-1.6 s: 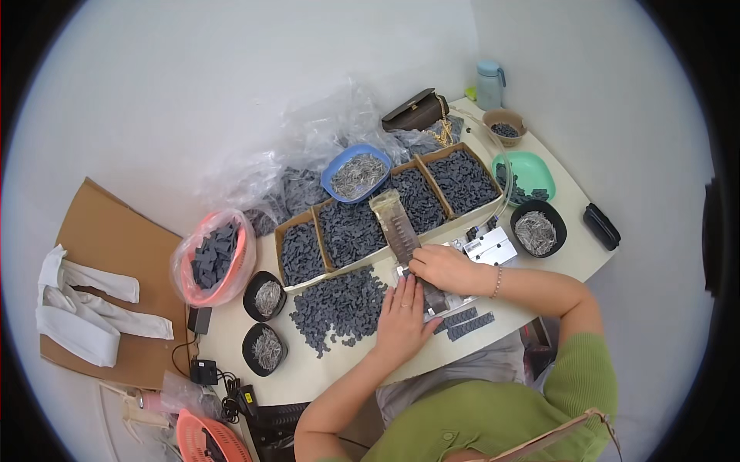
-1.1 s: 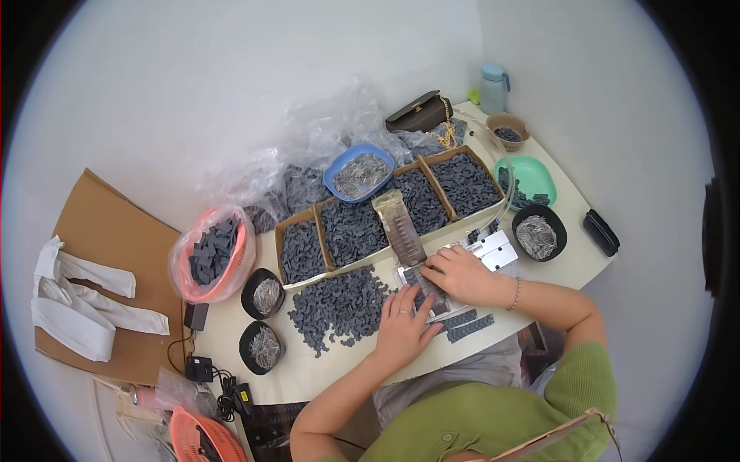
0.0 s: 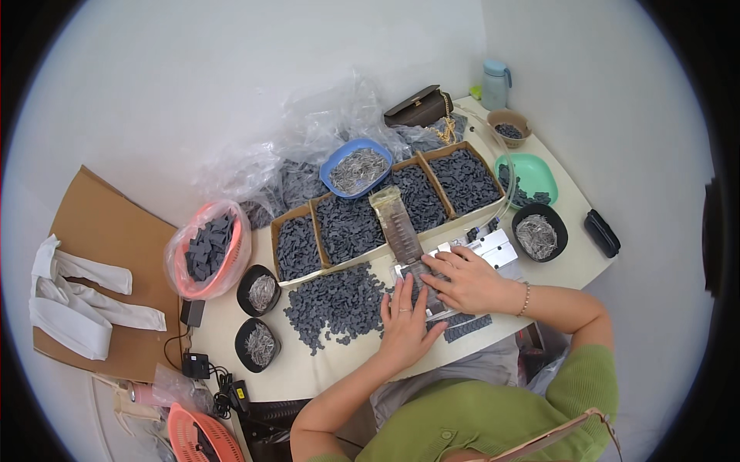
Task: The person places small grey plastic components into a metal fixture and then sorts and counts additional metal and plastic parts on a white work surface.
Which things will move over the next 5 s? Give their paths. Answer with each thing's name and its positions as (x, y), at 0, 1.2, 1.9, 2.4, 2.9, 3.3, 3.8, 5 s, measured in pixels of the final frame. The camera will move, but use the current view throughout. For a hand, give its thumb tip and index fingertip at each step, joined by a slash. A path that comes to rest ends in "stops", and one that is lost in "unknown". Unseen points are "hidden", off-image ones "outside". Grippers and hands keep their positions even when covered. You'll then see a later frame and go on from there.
hinged fixture lid with brown pad: (397, 223) (423, 289) (398, 226) stops
grey plastic link strip: (414, 285) (414, 285) (414, 285) (413, 285) (404, 272) (402, 284) (401, 284) (293, 248)
left hand: (442, 325)/(423, 287) (387, 308)/(376, 285) (418, 315)/(416, 299) (422, 315)/(419, 312) (382, 271)/(388, 272) (394, 286)/(392, 280) (398, 287)/(395, 284) (286, 262)/(287, 255)
right hand: (442, 296)/(428, 277) (443, 335)/(432, 324) (401, 215)/(393, 183) (423, 271)/(409, 268) (413, 283)/(409, 264) (411, 285)/(411, 280) (411, 287)/(410, 278) (490, 203)/(483, 189)

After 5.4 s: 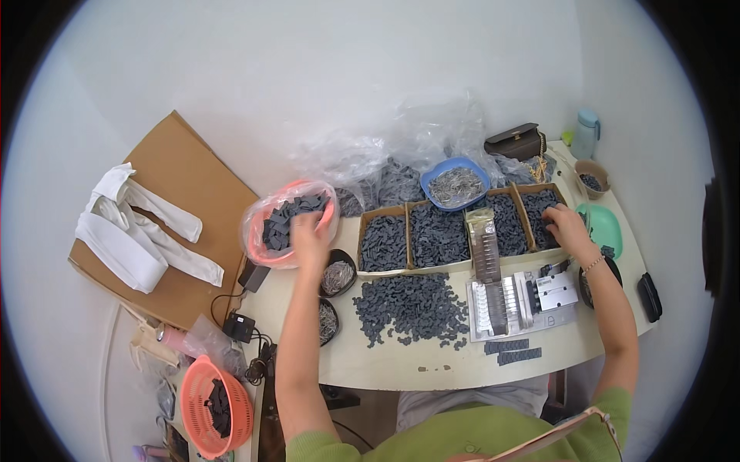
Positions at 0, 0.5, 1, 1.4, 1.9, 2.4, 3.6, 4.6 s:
left hand: (324, 225)/(319, 218) (376, 228)/(376, 225) (475, 332)/(476, 323) (480, 333)/(478, 326) (451, 297)/(452, 291) (440, 263)/(446, 257) (467, 335)/(478, 318) (441, 297)/(444, 294)
right hand: (550, 230)/(545, 219) (548, 239)/(542, 229) (499, 308)/(489, 294) (492, 322)/(493, 311) (487, 346)/(486, 327) (508, 240)/(504, 237) (495, 264)/(492, 260) (450, 312)/(446, 308)

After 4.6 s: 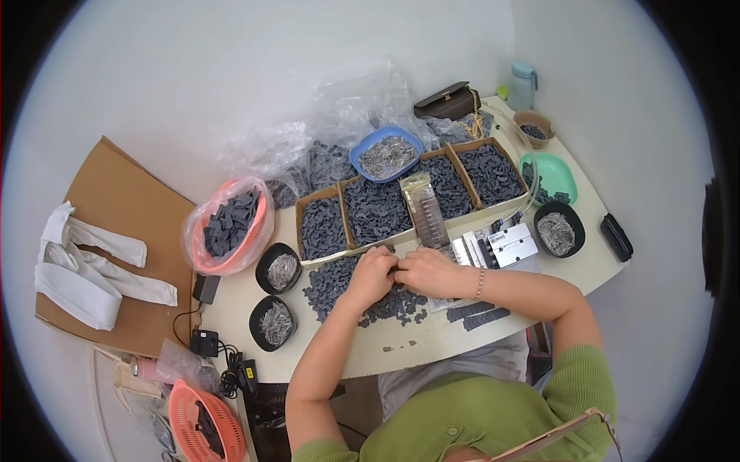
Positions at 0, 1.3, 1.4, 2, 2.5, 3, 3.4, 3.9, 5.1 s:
left hand: (395, 271)/(397, 267) (413, 282)/(412, 278) (412, 282)/(411, 278) (427, 278)/(427, 273) (435, 300)/(439, 280) (392, 295)/(389, 287) (418, 282)/(419, 277) (427, 301)/(435, 281) (423, 269)/(427, 260)
right hand: (407, 285)/(402, 282) (451, 278)/(449, 269) (451, 279)/(449, 271) (457, 297)/(457, 292) (445, 278)/(439, 270) (415, 281)/(412, 278) (436, 260)/(431, 255) (444, 275)/(439, 266) (542, 170)/(543, 165)

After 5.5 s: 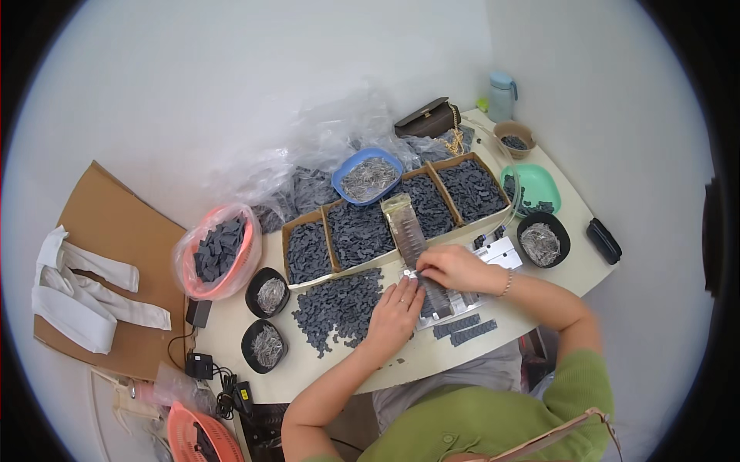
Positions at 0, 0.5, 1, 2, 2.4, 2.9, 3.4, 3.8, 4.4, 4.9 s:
left hand: (409, 309)/(420, 289) (273, 332)/(271, 327) (259, 343)/(256, 344) (423, 323)/(416, 301) (281, 295)/(276, 290) (275, 295)/(271, 292) (314, 287)/(307, 288) (436, 302)/(434, 297) (448, 332)/(429, 298) (433, 315)/(415, 280)
right hand: (427, 274)/(425, 268) (427, 287)/(426, 281) (527, 237)/(528, 231) (455, 303)/(448, 298) (445, 286)/(434, 282) (389, 177)/(387, 176) (376, 184)/(377, 183) (378, 174)/(382, 172) (432, 278)/(429, 273) (441, 283)/(430, 273)

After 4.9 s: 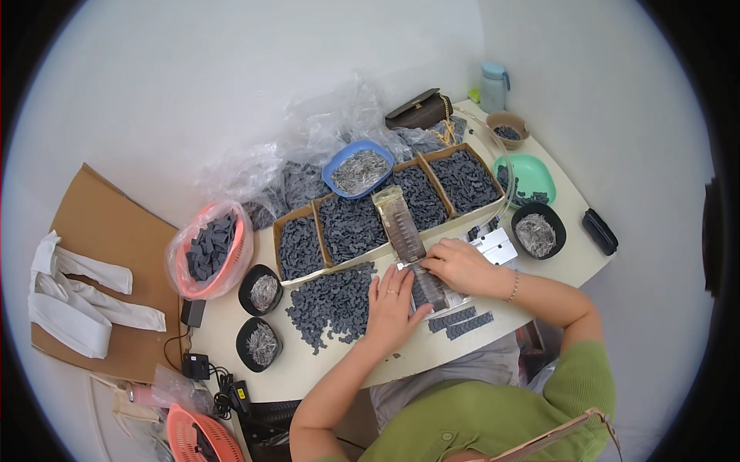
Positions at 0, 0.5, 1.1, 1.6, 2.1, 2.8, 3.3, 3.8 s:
hinged fixture lid with brown pad: (399, 223) (399, 223) (399, 223) (399, 223) (400, 225) (421, 284) (426, 286) (401, 225)
left hand: (429, 308)/(409, 273) (440, 316)/(420, 275) (438, 326)/(423, 290) (432, 325)/(421, 293) (432, 327)/(416, 288) (549, 410)/(589, 404) (457, 377)/(481, 372) (421, 312)/(419, 298)
right hand: (436, 275)/(424, 266) (441, 280)/(427, 264) (450, 300)/(438, 281) (437, 292)/(436, 281) (404, 219)/(409, 215) (442, 314)/(432, 309) (448, 333)/(436, 324) (405, 217)/(396, 190)

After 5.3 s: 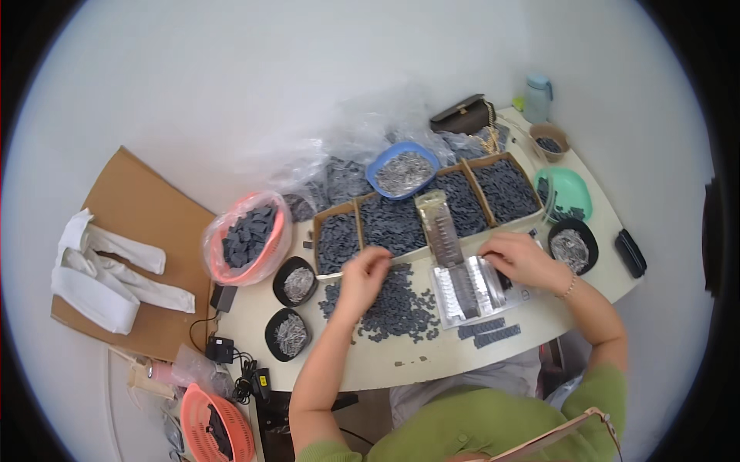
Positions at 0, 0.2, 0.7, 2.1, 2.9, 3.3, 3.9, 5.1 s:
left hand: (386, 261)/(386, 253) (449, 316)/(448, 308) (448, 322)/(446, 316) (447, 328)/(447, 318) (398, 299)/(398, 290) (446, 308)/(454, 294) (450, 319)/(455, 305) (448, 296)/(448, 288)
right hand: (490, 260)/(486, 254) (476, 279)/(467, 273) (466, 322)/(459, 311) (462, 297)/(453, 290) (426, 285)/(419, 282) (465, 287)/(458, 281) (458, 298)/(452, 291) (456, 280)/(459, 272)

